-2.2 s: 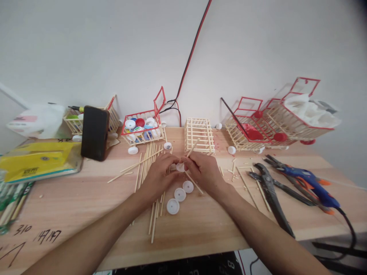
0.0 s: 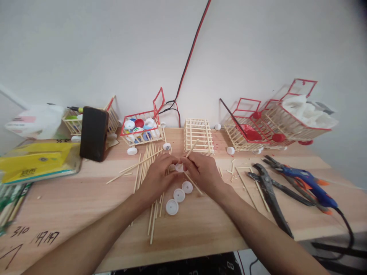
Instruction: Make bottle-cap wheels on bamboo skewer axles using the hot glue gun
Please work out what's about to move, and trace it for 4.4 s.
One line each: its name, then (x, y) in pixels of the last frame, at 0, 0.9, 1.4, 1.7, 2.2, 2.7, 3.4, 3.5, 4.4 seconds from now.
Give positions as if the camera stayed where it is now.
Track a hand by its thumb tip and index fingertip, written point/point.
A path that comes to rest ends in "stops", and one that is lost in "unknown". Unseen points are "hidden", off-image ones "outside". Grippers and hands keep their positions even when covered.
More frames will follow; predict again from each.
left hand: (181, 171)/(183, 164) (182, 173)/(184, 159) (180, 172)/(184, 164) (180, 169)/(183, 160) (179, 168)/(181, 156) (179, 168)/(181, 156) (178, 167)/(180, 156) (178, 167)/(180, 155) (179, 169)/(179, 163)
right hand: (183, 159)/(186, 169) (183, 157)/(185, 167) (183, 159)/(186, 169) (185, 157)/(186, 168) (185, 156)/(182, 158) (184, 158)/(181, 158) (183, 157)/(179, 158) (183, 156)/(179, 156) (179, 160)/(180, 165)

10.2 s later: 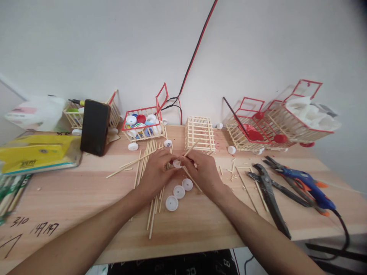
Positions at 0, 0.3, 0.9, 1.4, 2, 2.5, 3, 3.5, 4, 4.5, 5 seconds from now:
white bottle cap: (177, 163) (177, 164) (177, 164) (177, 164) (177, 164) (178, 164) (178, 163) (178, 162) (178, 163) (180, 161) (201, 147)
bamboo skewer: (189, 151) (189, 151) (189, 152) (189, 152) (188, 151) (188, 150) (190, 149) (191, 149) (190, 149) (193, 147) (212, 135)
left hand: (181, 167)/(183, 161) (181, 167)/(182, 161) (181, 167)/(183, 161) (181, 166)/(183, 161) (181, 167)/(184, 161) (181, 167)/(182, 162) (181, 166)/(183, 160) (181, 166)/(184, 160) (183, 168)/(184, 159) (183, 169)/(184, 154) (179, 166)/(180, 148)
right hand: (182, 157)/(182, 164) (181, 158)/(183, 165) (181, 157)/(183, 165) (181, 157)/(182, 164) (181, 158)/(182, 165) (181, 159)/(183, 166) (183, 156)/(183, 165) (183, 156)/(183, 165) (182, 156)/(182, 164) (185, 154)/(185, 162) (206, 136)/(204, 140)

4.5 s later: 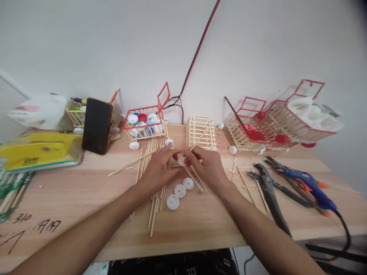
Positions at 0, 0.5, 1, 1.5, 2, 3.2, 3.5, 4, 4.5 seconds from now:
white bottle cap: (182, 160) (203, 146) (202, 147) (184, 157) (181, 159) stops
bamboo skewer: (194, 146) (214, 134) (210, 136) (198, 144) (198, 143) (192, 149) stops
left hand: (184, 168)/(186, 153) (180, 165)/(182, 147) (181, 160)/(181, 148) (187, 166)/(183, 150) (186, 165)/(184, 152) (185, 168)/(186, 160) (185, 168)/(185, 162) (182, 165)/(184, 157) (182, 166)/(184, 158)
right hand: (187, 153)/(187, 162) (208, 135)/(205, 139) (203, 136)/(204, 142) (192, 144)/(188, 152) (191, 146)/(186, 155) (184, 155)/(185, 163) stops

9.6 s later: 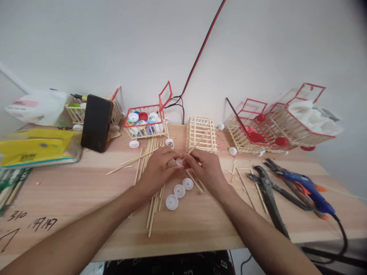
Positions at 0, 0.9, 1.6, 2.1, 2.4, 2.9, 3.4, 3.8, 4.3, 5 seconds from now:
left hand: (181, 165)/(185, 158) (182, 165)/(186, 159) (182, 167)/(186, 160) (184, 167)/(185, 159) (184, 167)/(185, 158) (183, 165)/(185, 158) (183, 166)/(186, 159) (183, 167)/(185, 159) (180, 165)/(185, 158) (182, 173)/(184, 166)

